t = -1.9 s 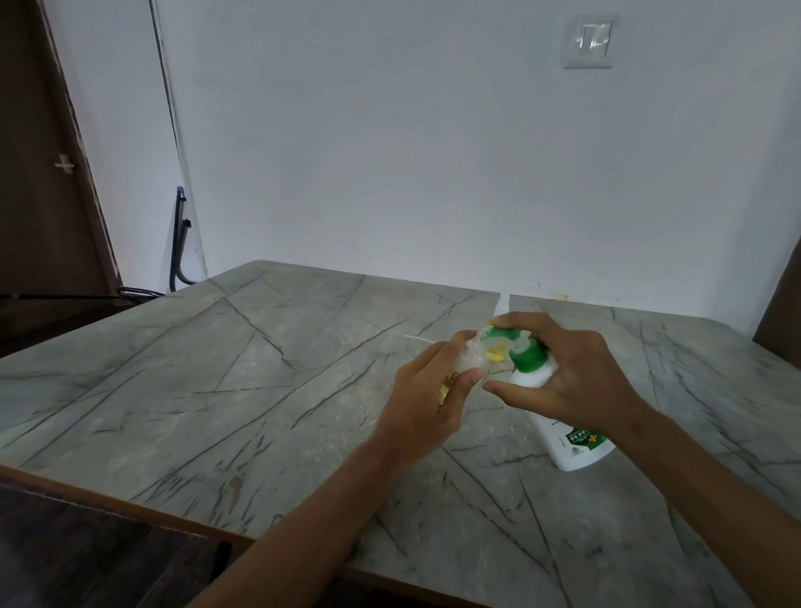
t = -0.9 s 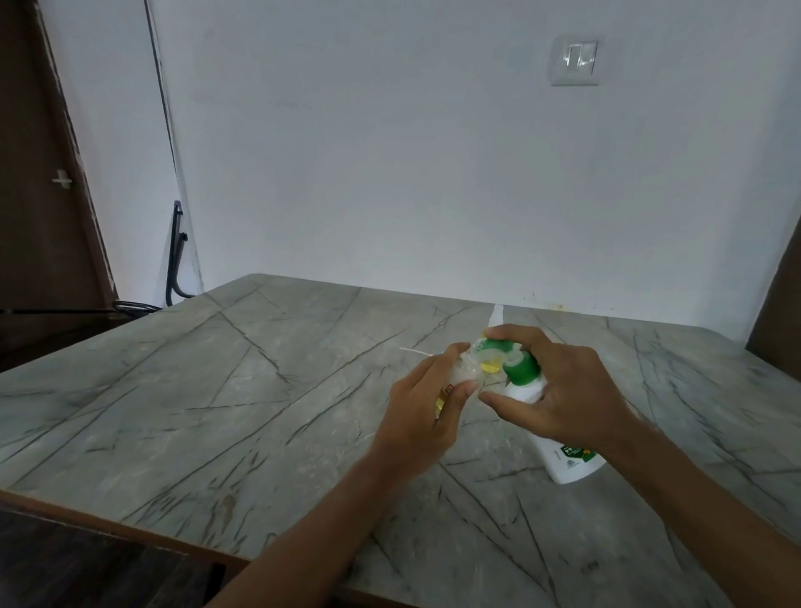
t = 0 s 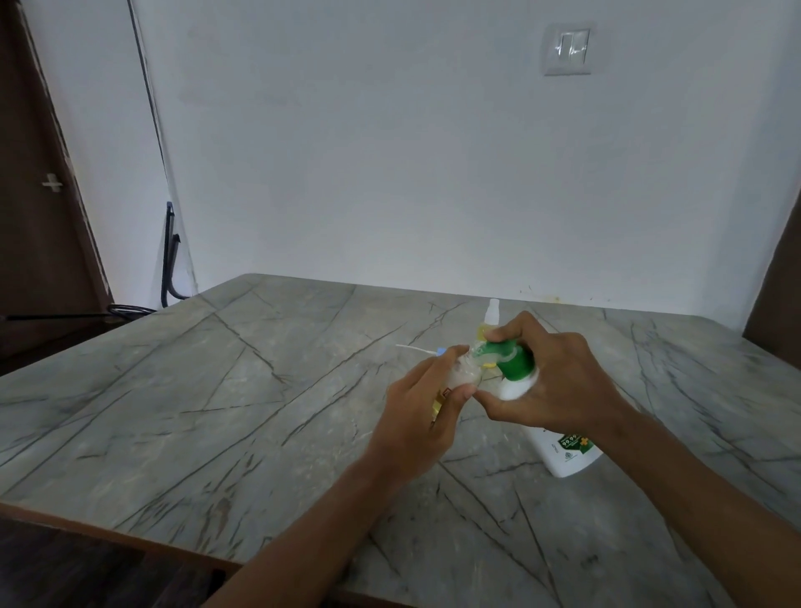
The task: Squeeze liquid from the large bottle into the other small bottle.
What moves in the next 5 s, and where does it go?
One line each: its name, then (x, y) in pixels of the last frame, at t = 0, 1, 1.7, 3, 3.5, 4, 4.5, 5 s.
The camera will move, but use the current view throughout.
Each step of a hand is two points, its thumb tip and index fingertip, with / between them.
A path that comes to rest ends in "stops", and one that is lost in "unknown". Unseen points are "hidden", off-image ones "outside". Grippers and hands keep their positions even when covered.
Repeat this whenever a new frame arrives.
left hand: (471, 377)/(464, 343) (468, 378)/(459, 343) (465, 372)/(455, 336) (469, 371)/(458, 342) (462, 371)/(451, 336) stops
right hand: (474, 398)/(489, 337) (475, 395)/(489, 336) (483, 400)/(487, 328) (482, 402)/(485, 327) (484, 403)/(483, 328) (481, 406)/(482, 323) (486, 410)/(488, 325) (484, 404)/(485, 324)

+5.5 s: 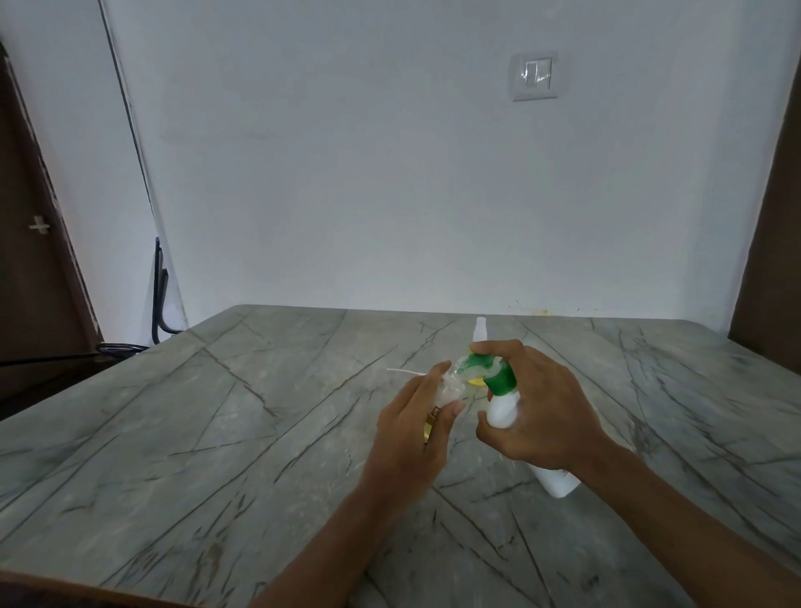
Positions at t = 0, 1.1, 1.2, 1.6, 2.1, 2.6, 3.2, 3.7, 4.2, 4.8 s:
left hand: (459, 396)/(444, 361) (466, 400)/(453, 363) (463, 397)/(447, 361) (460, 397)/(440, 355) (461, 396)/(445, 361) (469, 400)/(450, 368) (456, 392)/(436, 359) (467, 399)/(452, 361) (459, 393)/(438, 362) (478, 401)/(459, 365)
right hand: (478, 424)/(473, 349) (480, 425)/(483, 354) (479, 426)/(480, 349) (471, 427)/(472, 347) (466, 430)/(465, 347) (473, 421)/(477, 355) (469, 428)/(465, 346) (476, 418)/(479, 355) (468, 424)/(469, 348) (468, 415)/(484, 333)

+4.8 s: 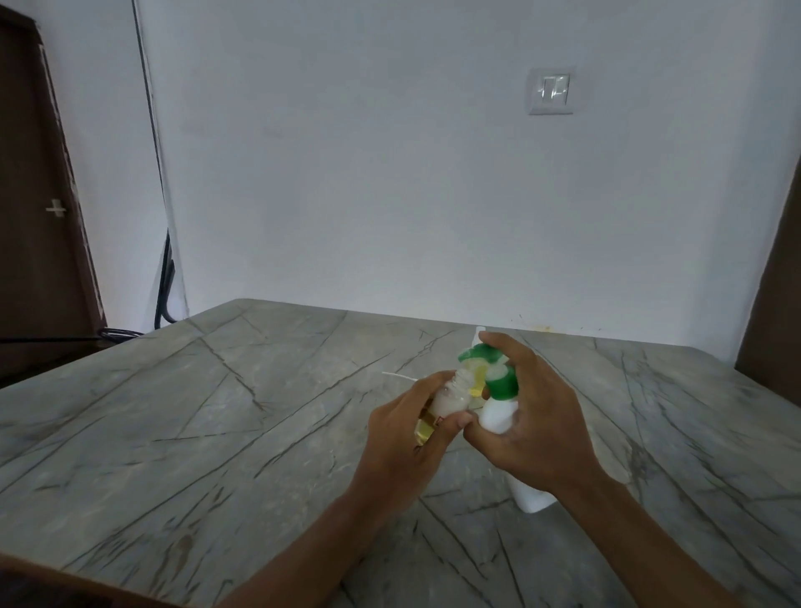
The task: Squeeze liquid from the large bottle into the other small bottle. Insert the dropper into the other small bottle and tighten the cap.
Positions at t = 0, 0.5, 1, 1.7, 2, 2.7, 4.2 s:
white Dettol bottle with green pump: (512, 434) (554, 452) (574, 356) (556, 359) stops
small clear bottle, partly filled: (441, 409) (438, 400) (422, 395) (433, 400) (423, 396) (401, 387) (413, 399)
blue cap with thin dip tube: (417, 380) (417, 380) (417, 380) (417, 380) (417, 380) hidden (400, 363)
left hand: (470, 407)/(454, 369) (464, 400)/(443, 369) (444, 395)/(426, 373) (458, 401)/(440, 372) (446, 398)/(427, 367) (429, 388)/(408, 369) (434, 396)/(411, 373)
right hand: (458, 422)/(481, 339) (499, 452)/(531, 339) (535, 336)/(606, 279) (519, 344)/(582, 296) (516, 341)/(591, 297) (427, 392)/(434, 381) (442, 367)/(429, 342)

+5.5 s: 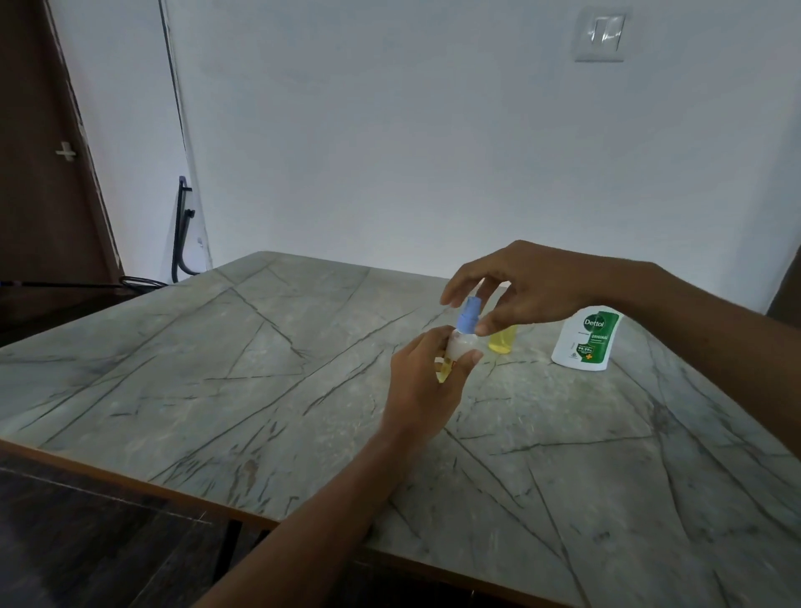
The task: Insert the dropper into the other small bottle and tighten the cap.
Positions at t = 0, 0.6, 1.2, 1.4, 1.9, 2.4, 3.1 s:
small clear bottle, partly filled: (454, 355) (455, 355) (455, 356) (451, 355) (446, 350) (445, 313) (430, 317)
blue cap with thin dip tube: (468, 317) (466, 323) (467, 318) (464, 315) (445, 313) (450, 281) (439, 283)
left hand: (480, 347)/(460, 333) (479, 347)/(458, 332) (478, 349)/(462, 332) (476, 350)/(458, 330) (460, 337)/(441, 322) (443, 305)/(441, 298) (432, 315)/(423, 304)
right hand: (474, 330)/(446, 305) (450, 314)/(449, 305) (451, 332)/(460, 330) (450, 327)/(462, 330) (444, 385)/(450, 347) (429, 323)/(446, 317) (429, 326)/(437, 319)

